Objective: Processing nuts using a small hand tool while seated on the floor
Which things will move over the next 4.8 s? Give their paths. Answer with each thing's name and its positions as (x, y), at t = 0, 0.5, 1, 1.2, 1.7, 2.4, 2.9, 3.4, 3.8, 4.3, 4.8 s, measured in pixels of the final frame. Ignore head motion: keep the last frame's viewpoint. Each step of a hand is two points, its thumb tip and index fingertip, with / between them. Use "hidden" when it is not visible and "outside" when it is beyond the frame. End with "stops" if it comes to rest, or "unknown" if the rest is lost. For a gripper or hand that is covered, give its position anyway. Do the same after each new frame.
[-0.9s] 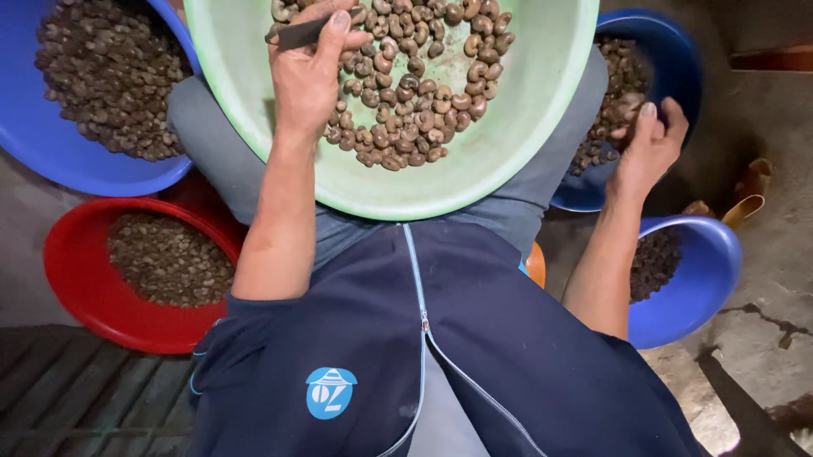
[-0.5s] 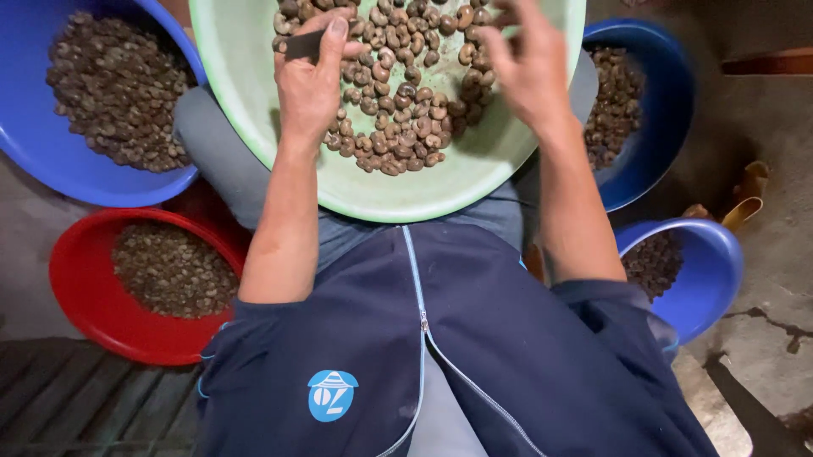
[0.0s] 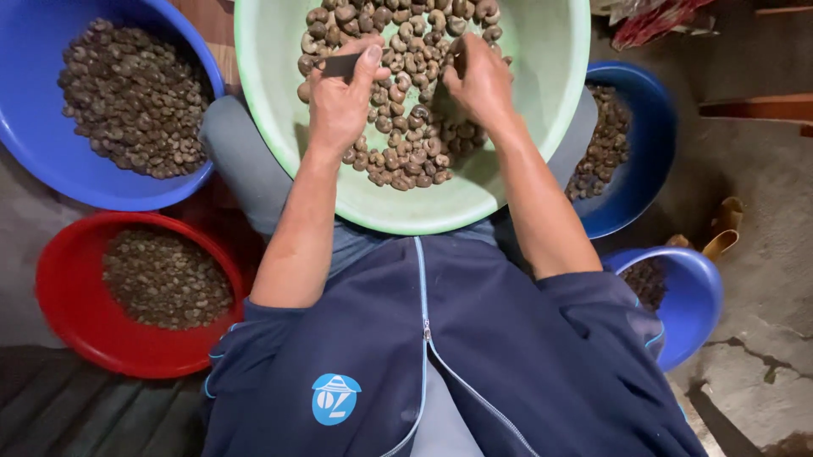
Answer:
small dark knife: (343, 65) (356, 73) (361, 73) (364, 75) (357, 72) (360, 77) (354, 68) (357, 71) (357, 64) (353, 68) (362, 73)
left hand: (374, 51)/(375, 37) (395, 66)/(406, 58) (397, 68)/(402, 54) (402, 72)/(411, 66) (394, 65)/(403, 51) (400, 71)/(408, 58) (388, 58)/(392, 50) (391, 63)/(393, 52) (388, 61)/(392, 47) (392, 60)/(396, 43) (402, 71)/(409, 55)
right hand: (455, 69)/(461, 53) (407, 80)/(414, 51) (403, 85)/(418, 60) (406, 84)/(420, 58) (406, 86)/(422, 63) (405, 85)/(424, 66) (566, 95)/(590, 87) (594, 80)/(606, 62) (467, 7)/outside (418, 66)/(420, 38) (408, 79)/(418, 50)

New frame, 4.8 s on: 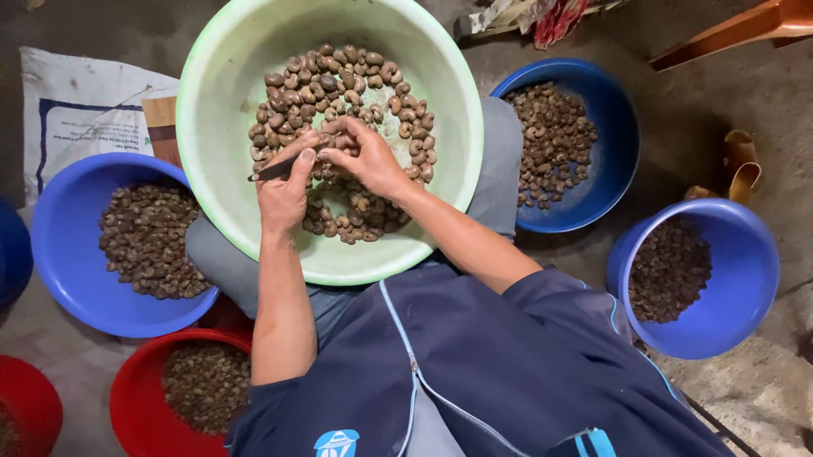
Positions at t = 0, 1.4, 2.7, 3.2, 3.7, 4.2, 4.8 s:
brown cashew nut: hidden hidden hidden hidden hidden (338, 132) (328, 145)
right hand: (326, 156)/(326, 132) (331, 158)/(339, 137) (411, 119)/(411, 106) (543, 128)/(555, 113) (402, 109)/(398, 96) (340, 138)/(335, 121) (333, 159)/(329, 131)

